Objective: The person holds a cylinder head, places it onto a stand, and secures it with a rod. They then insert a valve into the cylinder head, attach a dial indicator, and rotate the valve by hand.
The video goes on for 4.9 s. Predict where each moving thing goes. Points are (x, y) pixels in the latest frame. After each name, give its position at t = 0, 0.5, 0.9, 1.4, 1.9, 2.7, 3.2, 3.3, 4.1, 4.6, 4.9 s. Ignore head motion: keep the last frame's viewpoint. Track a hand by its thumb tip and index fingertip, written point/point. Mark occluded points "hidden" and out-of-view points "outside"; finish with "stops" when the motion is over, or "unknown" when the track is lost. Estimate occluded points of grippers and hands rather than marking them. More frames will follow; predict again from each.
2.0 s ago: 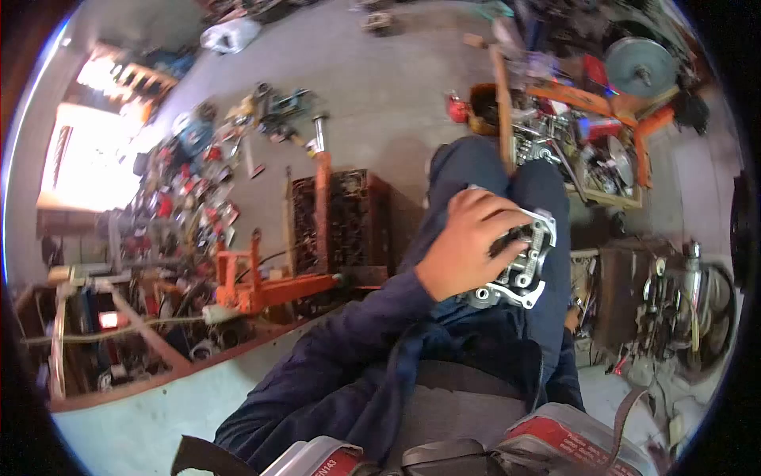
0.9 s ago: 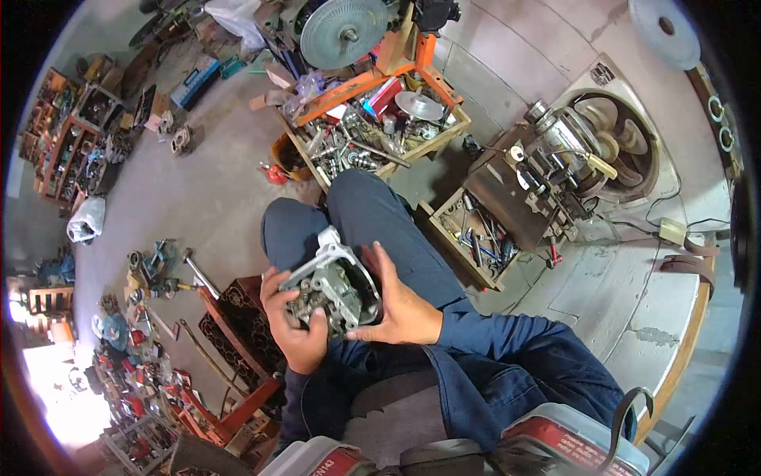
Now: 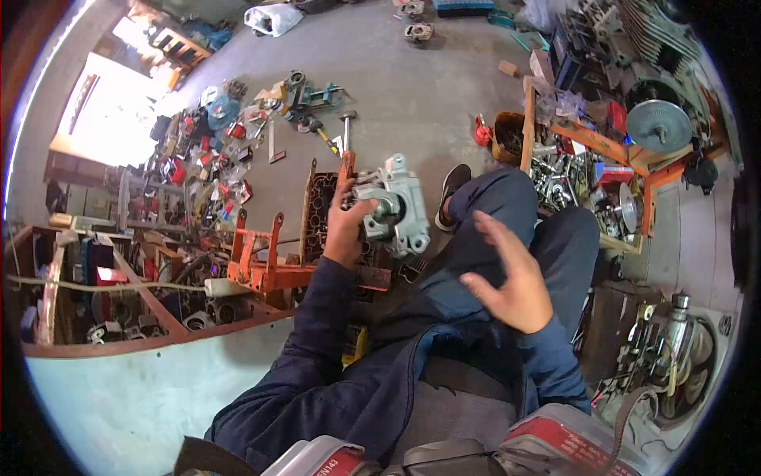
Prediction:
bright silver cylinder head: (392, 208) (369, 219) (374, 215) (368, 212) stops
left hand: (371, 203)/(357, 179) (372, 215)/(346, 195) (376, 208)/(354, 192) (534, 278)/(544, 248) (492, 223)/(480, 173) (463, 181)/(437, 135) (474, 171)/(445, 127) unknown
right hand: (470, 280)/(484, 218) (560, 257)/(569, 240) (572, 263)/(578, 249) (589, 278)/(617, 265) (611, 290)/(627, 279) unknown

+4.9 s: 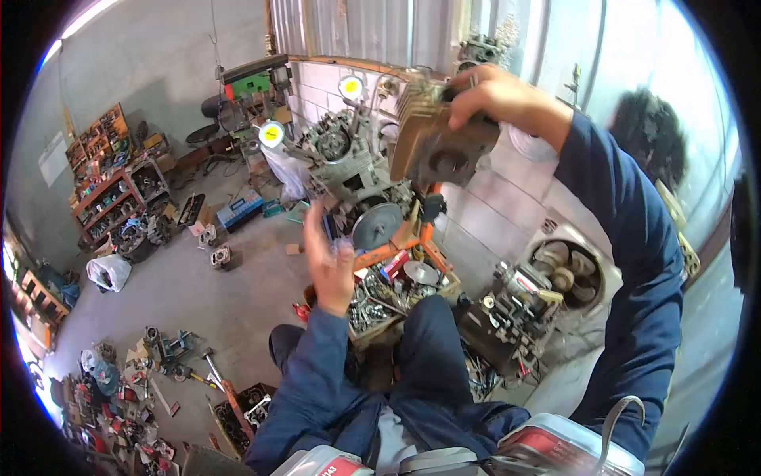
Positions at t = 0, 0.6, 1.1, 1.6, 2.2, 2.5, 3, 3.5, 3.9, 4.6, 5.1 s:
grey cylinder head with brownish fins: (442, 133) (450, 322) (454, 318) (447, 352) (443, 353) (443, 354) (443, 353) (446, 358) (449, 356) (481, 261) (477, 62)
left hand: (349, 246)/(313, 205) (407, 302)/(443, 294) (403, 287)/(429, 292) (412, 349)/(415, 334) (418, 366)/(416, 366) (415, 367)/(416, 365) (416, 365)/(412, 364) (424, 368)/(431, 345) (424, 377)/(425, 337) (471, 289)/(461, 240) (473, 42)/(467, 52)
right hand: (458, 117)/(450, 97) (516, 277)/(514, 263) (498, 302)/(475, 293) (479, 348)/(470, 332) (461, 365)/(459, 357) (458, 366)/(458, 357) (460, 367)/(461, 365) (468, 382)/(464, 366) (469, 388)/(472, 366) (486, 284)/(509, 246) (494, 48)/(493, 57)

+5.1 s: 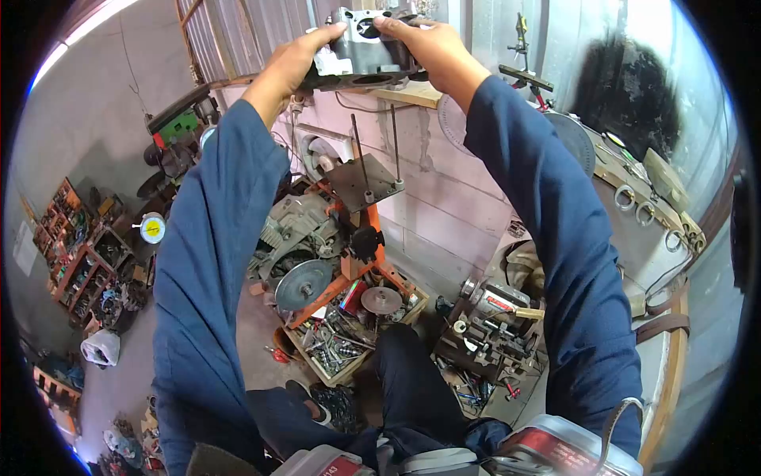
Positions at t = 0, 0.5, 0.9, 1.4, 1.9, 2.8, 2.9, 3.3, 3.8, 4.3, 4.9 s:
grey cylinder head with brownish fins: (363, 50) (362, 91) (357, 100) (358, 96) (408, 354) (433, 407) (433, 406) stops
left hand: (340, 25)/(344, 41) (337, 56)/(344, 75) (335, 73)/(337, 86) (340, 61)/(328, 46) (394, 359)/(394, 346) (367, 165)/(373, 163) (369, 166)/(366, 165) (367, 167)/(370, 163) (371, 170)/(372, 164) (375, 176)/(370, 174) (378, 175)/(363, 175)
right hand: (377, 22)/(385, 34) (373, 54)/(379, 67) (371, 65)/(373, 77) (376, 42)/(377, 37) (416, 337)/(429, 330) (443, 398)/(461, 396) (443, 400)/(461, 395) (444, 397)/(461, 391) stops

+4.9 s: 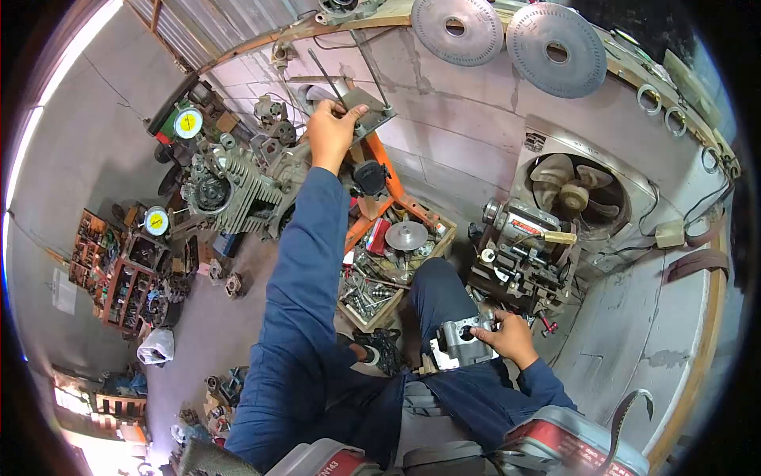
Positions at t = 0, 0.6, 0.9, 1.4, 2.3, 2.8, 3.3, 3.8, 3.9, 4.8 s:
long threaded steel rod: (332, 86) (324, 90) (320, 90) (336, 86) (329, 88) (330, 89) (312, 97) (318, 96) (320, 95) (330, 93)
left hand: (361, 105)/(347, 109) (355, 110)/(343, 118) (351, 108)/(340, 115) (353, 114)/(354, 115) (354, 114)/(349, 107) (354, 114)/(347, 107) (339, 124)/(329, 111) (459, 328)/(459, 315) (457, 319)/(458, 312) (459, 310)/(460, 309)
right hand: (472, 333)/(492, 325) (474, 331)/(494, 324) (474, 331)/(495, 321) (474, 331)/(494, 323) (473, 332)/(490, 322) (472, 332)/(490, 321) (474, 331)/(490, 317) (609, 243)/(609, 236) (659, 213)/(656, 210) (631, 231)/(649, 230)

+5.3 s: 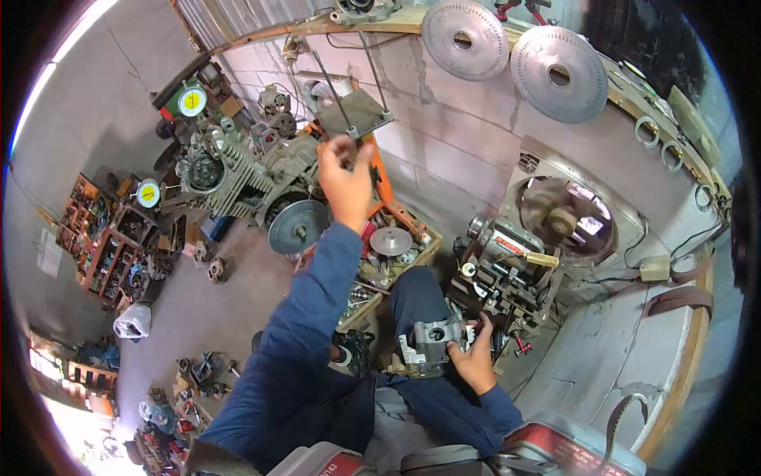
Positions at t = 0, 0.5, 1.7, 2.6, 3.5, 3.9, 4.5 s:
grey cylinder head with brownish fins: (434, 344) (439, 345) outside (333, 20) (359, 101) stops
long threaded steel rod: (333, 92) (331, 86) (321, 70) stops
left hand: (373, 153)/(354, 144) (342, 109)/(335, 100) outside (302, 10)/(295, 31) (338, 108)/(309, 94) (207, 228)/(215, 221) (233, 209)/(229, 203)
right hand: (452, 345)/(480, 315) (454, 343)/(467, 326) outside (337, 15)/(352, 7) (372, 99)/(373, 65) (414, 163)/(412, 164) (404, 222)/(423, 230)

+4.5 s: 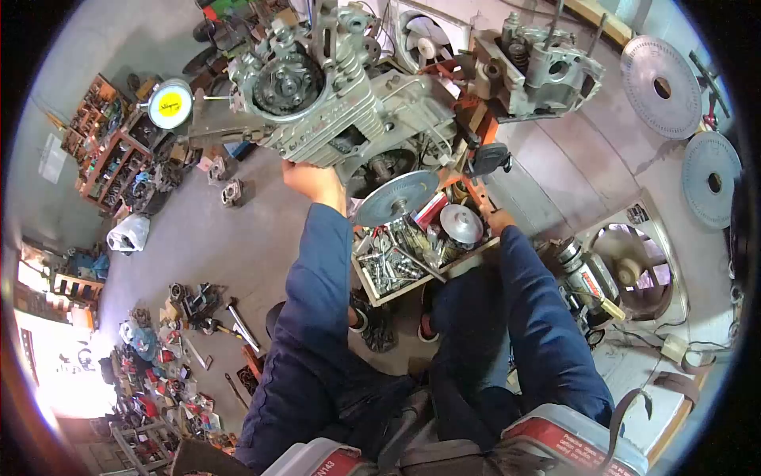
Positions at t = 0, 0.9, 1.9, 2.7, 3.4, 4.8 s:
grey cylinder head with brownish fins: (541, 71) (541, 71) (520, 87) stops
orange engine stand with mounted engine: (473, 152) (459, 160) (461, 170) stops
left hand: (301, 144)/(297, 135) (290, 133)/(286, 128) (536, 63)/(465, 16) (302, 314)/(274, 303) (292, 320)/(266, 311) (445, 311)/(445, 293)
right hand: (480, 207)/(492, 219) (468, 219)/(478, 233) (476, 376)/(509, 352) (486, 368)/(483, 367) (510, 332)/(509, 333) (478, 303)/(482, 293)

